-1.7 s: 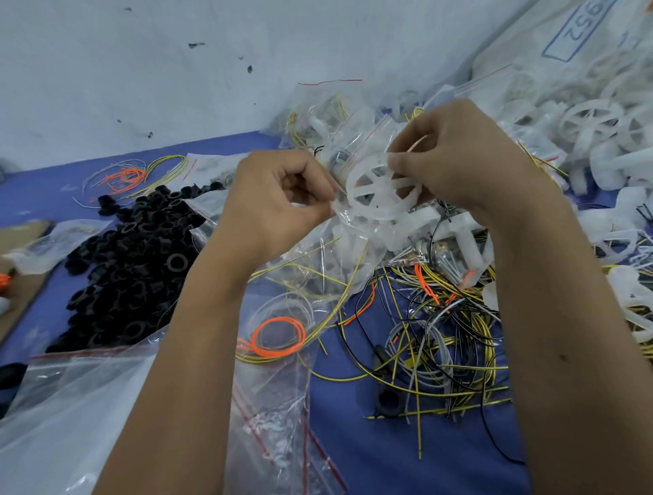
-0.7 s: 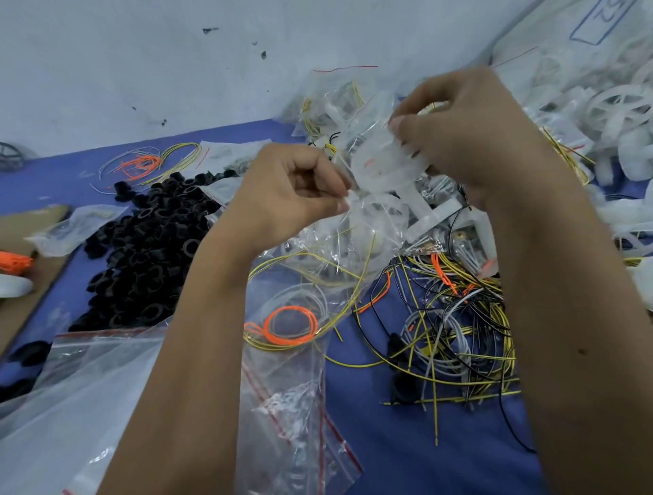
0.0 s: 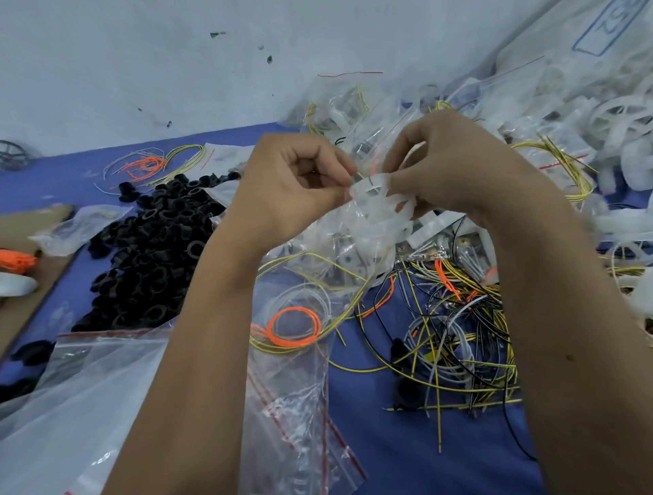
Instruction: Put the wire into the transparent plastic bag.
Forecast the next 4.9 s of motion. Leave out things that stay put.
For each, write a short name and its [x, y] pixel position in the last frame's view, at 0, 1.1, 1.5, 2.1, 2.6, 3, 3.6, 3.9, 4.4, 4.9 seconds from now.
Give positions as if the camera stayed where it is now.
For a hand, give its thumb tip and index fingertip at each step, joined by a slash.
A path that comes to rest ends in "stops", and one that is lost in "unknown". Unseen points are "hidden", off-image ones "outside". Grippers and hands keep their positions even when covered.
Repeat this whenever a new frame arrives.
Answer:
clear zip bag with orange and yellow wires: [318, 267] [323, 253] [330, 257] [360, 291] [355, 288] [355, 289] [390, 305] [382, 293] [374, 276] [386, 287]
white plastic spoked wheel: [380, 209] [327, 263] [321, 278] hidden hidden hidden [361, 315] [356, 303] [354, 298] [366, 305]
white plastic spoked wheel: hidden hidden hidden [637, 462] [619, 472] [618, 472] [517, 177] [458, 198] [414, 254] [409, 278]
left hand: [345, 203]/[348, 186] [348, 176]/[347, 162] [370, 177]/[364, 165] [515, 259]/[515, 250] [485, 257]/[484, 255] [490, 260]/[489, 258] [431, 259]/[445, 250] [410, 246]/[411, 226] [392, 209]/[401, 191] [435, 223]/[453, 208]
right hand: [400, 184]/[390, 183] [350, 107]/[342, 173] [370, 120]/[375, 138] [562, 352]/[588, 333] [578, 445]/[557, 377] [593, 464]/[575, 392] [534, 180]/[541, 188] [498, 192]/[495, 199] [438, 249]/[447, 251] [428, 247]/[443, 276]

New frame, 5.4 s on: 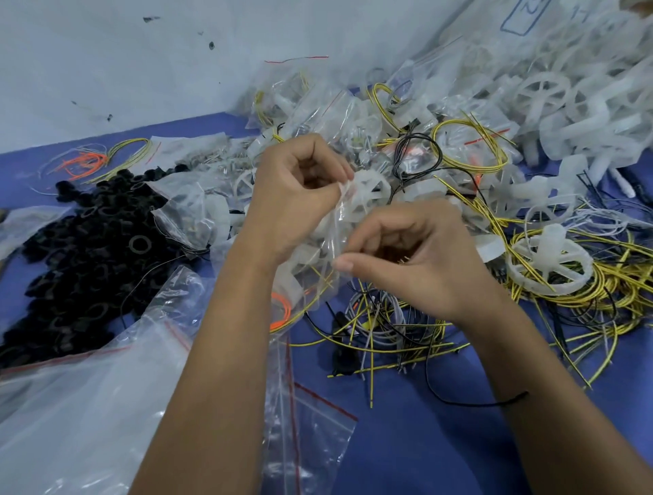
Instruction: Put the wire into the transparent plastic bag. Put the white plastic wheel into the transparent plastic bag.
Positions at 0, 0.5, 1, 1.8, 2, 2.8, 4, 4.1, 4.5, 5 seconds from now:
clear zip bag with orange and yellow wires: [309, 260] [295, 258] [299, 264] [300, 243] [284, 232] [288, 233] [306, 266] [307, 262] [313, 259] [320, 253]
white plastic spoked wheel: [289, 283] [276, 278] [279, 285] [280, 284] [264, 280] [262, 276] [279, 290] [277, 290] [287, 293] [296, 290]
white plastic spoked wheel: [314, 255] [301, 240] [309, 251] [300, 252] [289, 241] [281, 241] [322, 265] stops
black rubber ring: [346, 360] [335, 358] [357, 227] hidden hidden hidden hidden hidden hidden hidden
small clear bag of metal parts: hidden hidden hidden hidden hidden hidden [428, 76] [427, 84] [371, 227] [348, 223]
left hand: [334, 198]/[339, 182] [322, 187]/[324, 171] [354, 205]/[356, 188] [308, 162]/[305, 141] [253, 145]/[246, 129] [264, 146]/[276, 120] [325, 204]/[315, 201] [320, 189]/[310, 187] [323, 158]/[317, 149] [344, 138]/[333, 127]
right hand: [337, 258]/[350, 256] [339, 377]/[318, 351] [342, 243]/[349, 232] [388, 192]/[383, 190] [466, 168]/[453, 162] [415, 233]/[403, 197] [398, 102]/[429, 95] [387, 127]/[413, 111] [374, 223]/[352, 226] [346, 217]/[362, 245]

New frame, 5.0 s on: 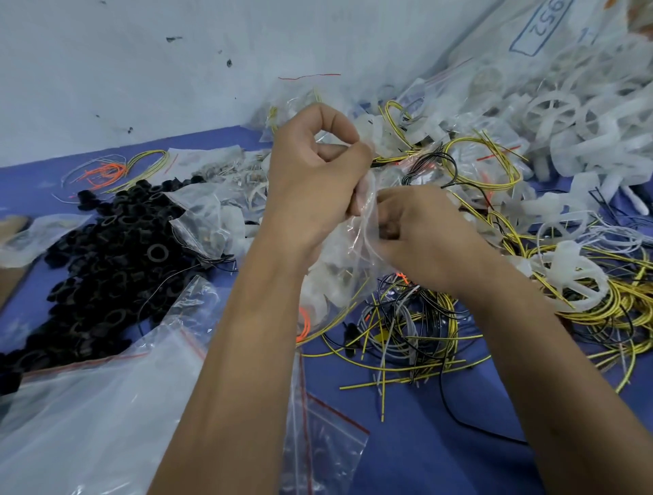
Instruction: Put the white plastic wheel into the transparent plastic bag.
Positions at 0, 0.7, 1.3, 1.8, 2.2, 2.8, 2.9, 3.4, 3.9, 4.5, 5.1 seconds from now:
clear zip bag with orange and yellow wires: [335, 265] [336, 224] [337, 254] [353, 306] [359, 307] [357, 312] [361, 314] [377, 329] [387, 325] [381, 316] [377, 315]
white plastic spoked wheel: [311, 301] [331, 288] [324, 305] [356, 384] [361, 376] [362, 373] [361, 373] [377, 414] [398, 403] [393, 390] [386, 389]
white plastic spoked wheel: [335, 276] [326, 255] [313, 275] [329, 338] [336, 329] [337, 327] [337, 329] [348, 370] [359, 363] [359, 349] [355, 346]
small clear bag of metal parts: [362, 237] [336, 198] [334, 213] [337, 272] [351, 265] [349, 274] [351, 275] [363, 304] [380, 303] [381, 288] [382, 284]
left hand: [360, 155]/[351, 146] [284, 104]/[279, 109] [316, 169]/[320, 192] [338, 226]/[350, 224] [313, 206]/[309, 217] [329, 217]/[336, 229] [343, 222]/[346, 238] [351, 265]/[327, 265] [389, 281]/[371, 276] [316, 232]/[307, 237] [297, 222]/[295, 229]
right hand: [360, 231]/[376, 259] [322, 222]/[338, 192] [376, 205]/[379, 202] [383, 192]/[375, 212] [402, 175]/[378, 207] [364, 216]/[390, 251] [368, 208]/[386, 248] [390, 183]/[404, 228] [404, 177]/[393, 212] [416, 173]/[403, 207] [407, 181]/[420, 179]

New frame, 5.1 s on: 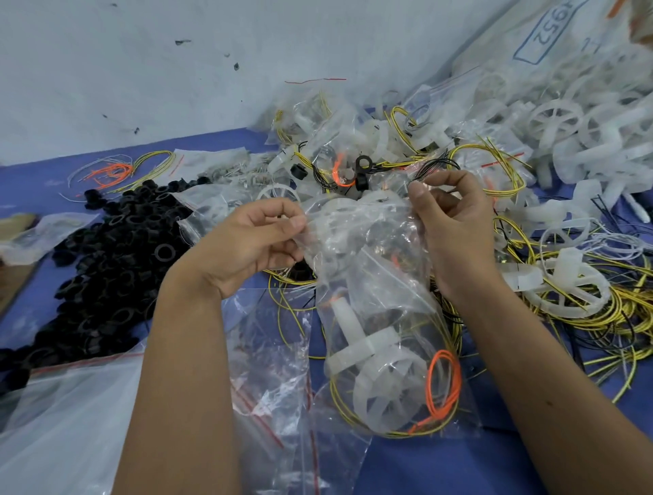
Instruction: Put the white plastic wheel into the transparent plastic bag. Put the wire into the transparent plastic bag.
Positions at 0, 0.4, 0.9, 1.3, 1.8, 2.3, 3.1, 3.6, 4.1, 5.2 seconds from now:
small clear bag of metal parts: [388, 286] [377, 285] [378, 283] [379, 295] stops
left hand: [305, 224]/[303, 231] [297, 234]/[294, 230] [280, 237]/[261, 205] [381, 205]/[378, 212] [374, 214]/[376, 219] [376, 215]/[375, 218] [371, 219]/[369, 220] [370, 215]/[369, 219] [365, 217]/[362, 221] [363, 219]/[357, 226]
right hand: [414, 185]/[426, 184] [399, 198]/[408, 194] [399, 204]/[403, 182] [395, 209]/[403, 177] [388, 209]/[406, 181] [384, 211]/[398, 188] [381, 215]/[400, 200] [378, 207]/[378, 219] [381, 208]/[380, 225] [379, 208]/[378, 220]

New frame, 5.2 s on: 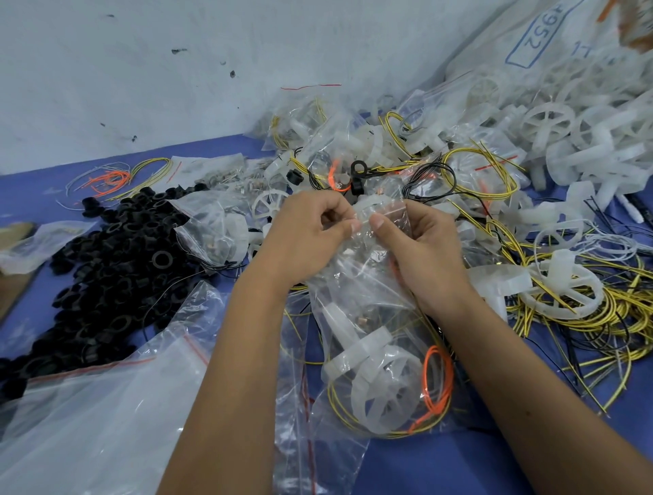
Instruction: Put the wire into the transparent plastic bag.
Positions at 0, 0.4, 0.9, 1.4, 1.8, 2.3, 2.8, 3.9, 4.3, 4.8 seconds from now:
left hand: [358, 224]/[352, 231] [352, 226]/[350, 230] [345, 225]/[343, 230] [334, 228]/[334, 234] [348, 225]/[344, 232] [342, 231]/[338, 234] [332, 229]/[329, 235] [326, 224]/[323, 228] [317, 224]/[316, 231] [298, 232]/[298, 240]

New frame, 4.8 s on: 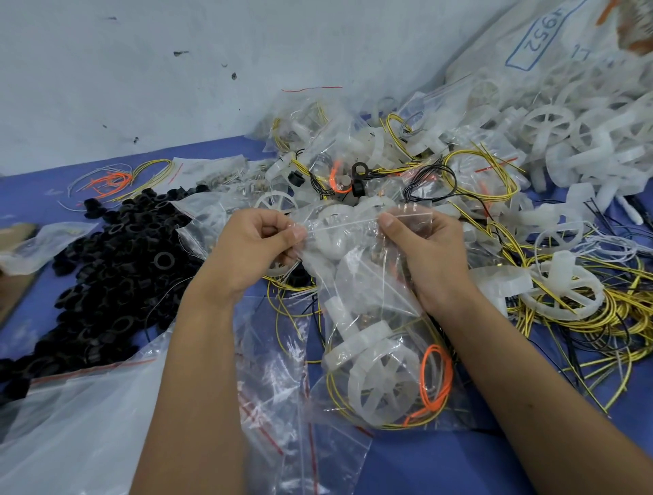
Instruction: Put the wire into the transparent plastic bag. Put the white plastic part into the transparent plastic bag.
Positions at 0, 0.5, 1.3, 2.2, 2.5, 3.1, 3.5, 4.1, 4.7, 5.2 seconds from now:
clear zip bag with orange and yellow wires: [375, 318] [376, 318] [375, 317] [373, 161] [341, 92] [306, 108] stops
white plastic spoked wheel: [384, 382] [383, 383] [380, 383] [371, 185] [335, 101] hidden hidden hidden hidden hidden
empty clear zip bag: [304, 429] [304, 429] [304, 429] [304, 429] [304, 429] [304, 429] [277, 427] [339, 318] [347, 300] [367, 295]
left hand: [300, 233]/[300, 241] [311, 228]/[307, 235] [335, 213]/[335, 227] [341, 106]/[319, 134] [304, 47]/[303, 86] [258, 93]/[269, 113] [273, 112]/[283, 126] [324, 200]/[326, 211] [323, 227]/[322, 248] [377, 262]/[358, 265]
right hand: [383, 218]/[379, 220] [383, 217]/[380, 220] [385, 213]/[384, 216] [383, 163]/[382, 153] [346, 88]/[357, 76] [277, 170]/[274, 173] [241, 393]/[245, 357] [348, 245]/[362, 233] [364, 251]/[372, 267] [374, 230]/[380, 248]

